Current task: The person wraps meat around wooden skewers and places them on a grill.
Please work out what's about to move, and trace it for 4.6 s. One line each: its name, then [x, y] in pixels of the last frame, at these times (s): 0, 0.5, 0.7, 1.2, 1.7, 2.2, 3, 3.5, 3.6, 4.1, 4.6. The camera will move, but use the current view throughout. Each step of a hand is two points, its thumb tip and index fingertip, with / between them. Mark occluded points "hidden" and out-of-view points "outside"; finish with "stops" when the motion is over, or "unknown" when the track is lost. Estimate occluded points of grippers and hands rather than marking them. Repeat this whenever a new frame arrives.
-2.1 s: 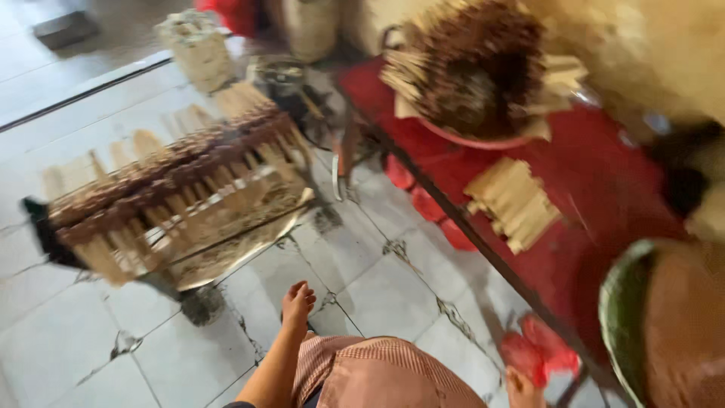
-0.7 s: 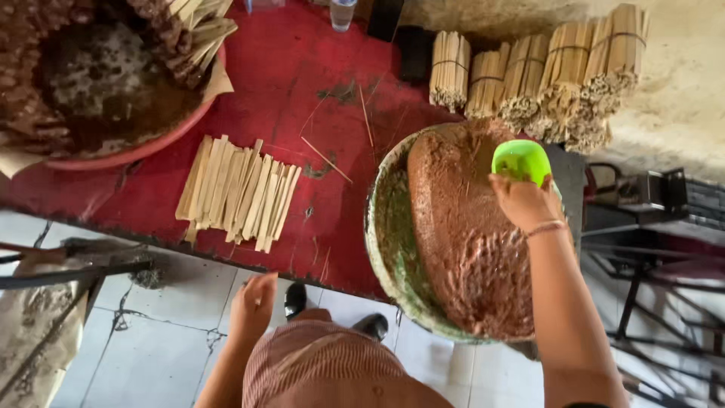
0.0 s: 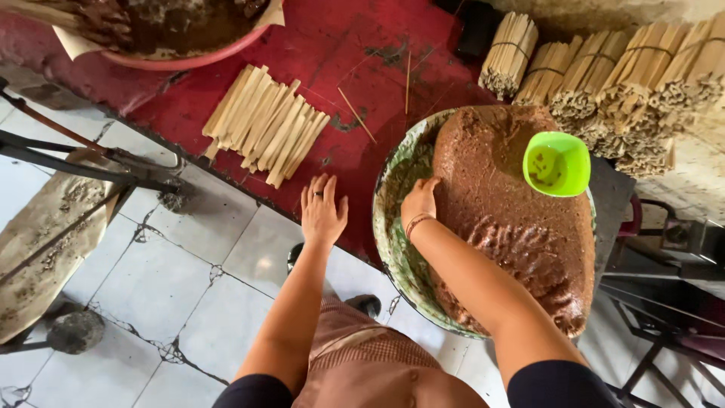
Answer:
right hand: [412, 207]/[420, 203] [481, 293]/[487, 278] [457, 241]/[462, 239] [450, 239]/[462, 225] [426, 231]/[431, 229] [502, 285]/[491, 264] [472, 332]/[465, 319] [531, 310]/[519, 293] [517, 284]/[506, 269] [546, 259]/[532, 247] [523, 250]/[533, 248]

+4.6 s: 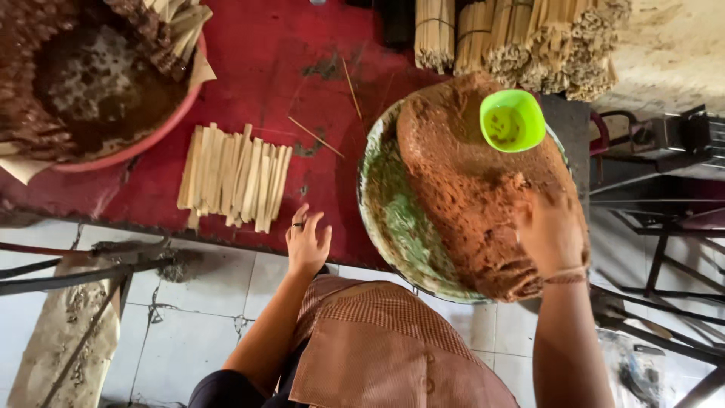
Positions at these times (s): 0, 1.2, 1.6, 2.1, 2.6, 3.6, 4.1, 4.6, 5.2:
flat wooden skewer: hidden [286, 167] [281, 159] [379, 207] [437, 229] [473, 235] [467, 243] [405, 183] [364, 156]
left hand: [329, 227]/[322, 213] [286, 181]/[275, 181] [278, 175]/[278, 170] [382, 208]/[381, 205] [421, 247]/[430, 236] [460, 252]/[467, 245] [453, 253]/[458, 252] [401, 192]/[403, 185] [283, 137]/[276, 135]
right hand: [512, 208]/[520, 202] [527, 214]/[531, 202] [545, 233]/[552, 217] [539, 201]/[536, 206] [463, 213]/[459, 191] [545, 207]/[509, 189] [530, 196]/[507, 213] [517, 210]/[534, 197] [535, 262]/[547, 234]

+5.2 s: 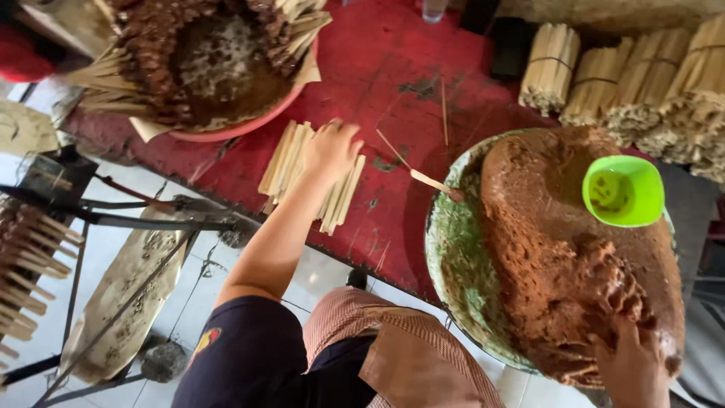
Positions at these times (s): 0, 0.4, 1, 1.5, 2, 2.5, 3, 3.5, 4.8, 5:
flat wooden skewer: hidden hidden [380, 166] [443, 282] [571, 312] [574, 314] [581, 327] [480, 253] [432, 195] [432, 195]
left hand: [363, 147]/[357, 144] [354, 191]/[347, 183] [361, 175]/[365, 172] [437, 283]/[446, 276] [541, 314]/[548, 311] [543, 323]/[548, 315] [556, 337]/[566, 330] [457, 250]/[480, 248] [330, 190]/[328, 187] [317, 181]/[316, 179]
right hand: [596, 342]/[618, 316] [624, 324]/[634, 324] [626, 333]/[642, 322] [658, 330]/[645, 321] [624, 303]/[620, 275] [675, 325]/[628, 276] [667, 312]/[641, 311] [593, 330]/[617, 316] [634, 356]/[635, 347] [680, 342]/[677, 353]

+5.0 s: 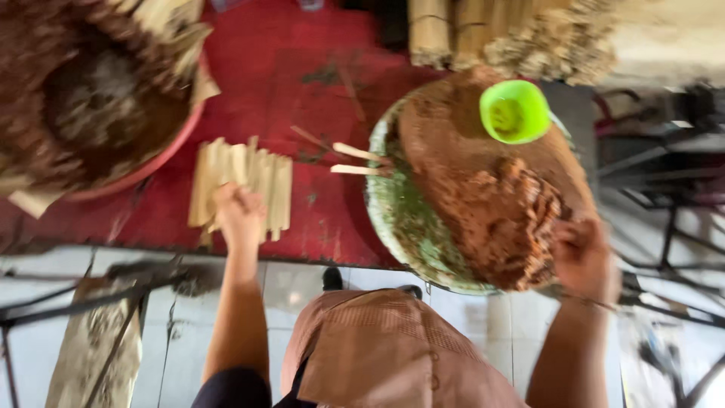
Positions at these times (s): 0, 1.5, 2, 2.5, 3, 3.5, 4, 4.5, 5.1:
flat wooden skewer: [239, 170] [507, 224] [528, 226] [509, 240] [434, 205] [359, 171] [362, 165] stops
flat wooden skewer: hidden hidden hidden hidden hidden hidden hidden [248, 182] [493, 230]
left hand: [247, 195]/[246, 193] [501, 235]/[505, 239] [515, 240]/[508, 243] [511, 245]/[505, 244] [434, 212]/[449, 199] [335, 170]/[346, 165] [266, 198]/[256, 199] [251, 199]/[245, 199] [475, 240]/[481, 234]
right hand: [594, 223]/[595, 233] [553, 202]/[550, 182] [620, 205]/[578, 204] [591, 196]/[561, 198] [536, 207]/[545, 192] [527, 243]/[527, 226] [561, 213]/[559, 216] [549, 219]/[555, 208] [543, 205]/[539, 190]

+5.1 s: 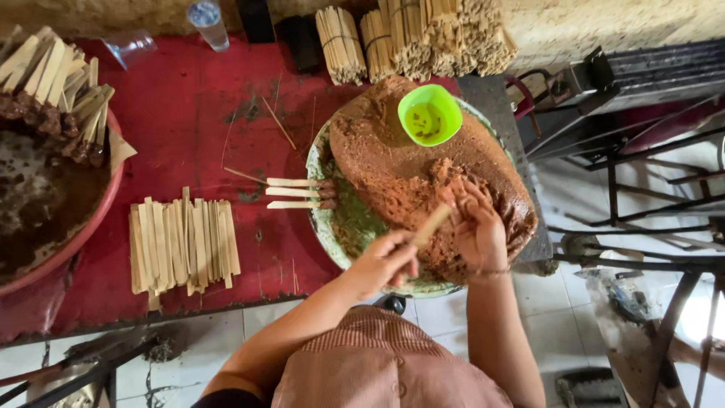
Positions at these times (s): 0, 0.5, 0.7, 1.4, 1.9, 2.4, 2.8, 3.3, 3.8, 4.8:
flat wooden skewer: [426, 231] [441, 229] [465, 215] [459, 235] [453, 229] [373, 195] [323, 237] [299, 214] stops
left hand: [411, 245]/[418, 236] [438, 235]/[441, 229] [441, 236]/[457, 218] [449, 243]/[447, 249] [439, 235]/[440, 234] [364, 213]/[367, 201] [312, 248]/[318, 235] [233, 200]/[230, 198] [204, 244]/[195, 236] [421, 237]/[424, 233]
right hand: [470, 196]/[464, 182] [482, 200]/[474, 178] [523, 195]/[474, 175] [507, 195]/[488, 201] [508, 168]/[490, 190] [432, 126]/[421, 118] [448, 160]/[447, 142] [473, 206]/[465, 187] [486, 185]/[488, 185] [459, 199]/[454, 176]

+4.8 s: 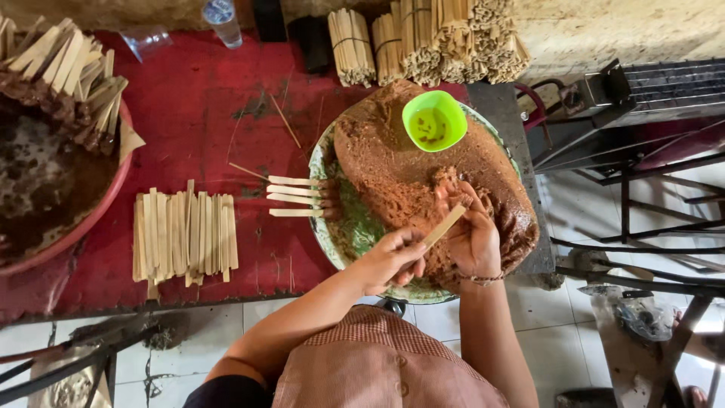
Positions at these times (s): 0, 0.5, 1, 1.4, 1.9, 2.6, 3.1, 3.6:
flat wooden skewer: [438, 230] [440, 221] [465, 224] [452, 231] [432, 227] [314, 209] [308, 206] [308, 206]
left hand: [422, 245]/[425, 241] [426, 241]/[432, 238] [436, 243]/[453, 233] [435, 245]/[438, 249] [414, 232]/[425, 214] [300, 227]/[313, 222] [211, 236]/[211, 238] [206, 240]/[204, 230]
right hand: [463, 209]/[459, 186] [474, 206]/[467, 180] [523, 205]/[468, 182] [507, 197]/[485, 194] [494, 188]/[472, 193] [464, 241]/[457, 223] [515, 205]/[498, 204] [465, 225]/[464, 218]

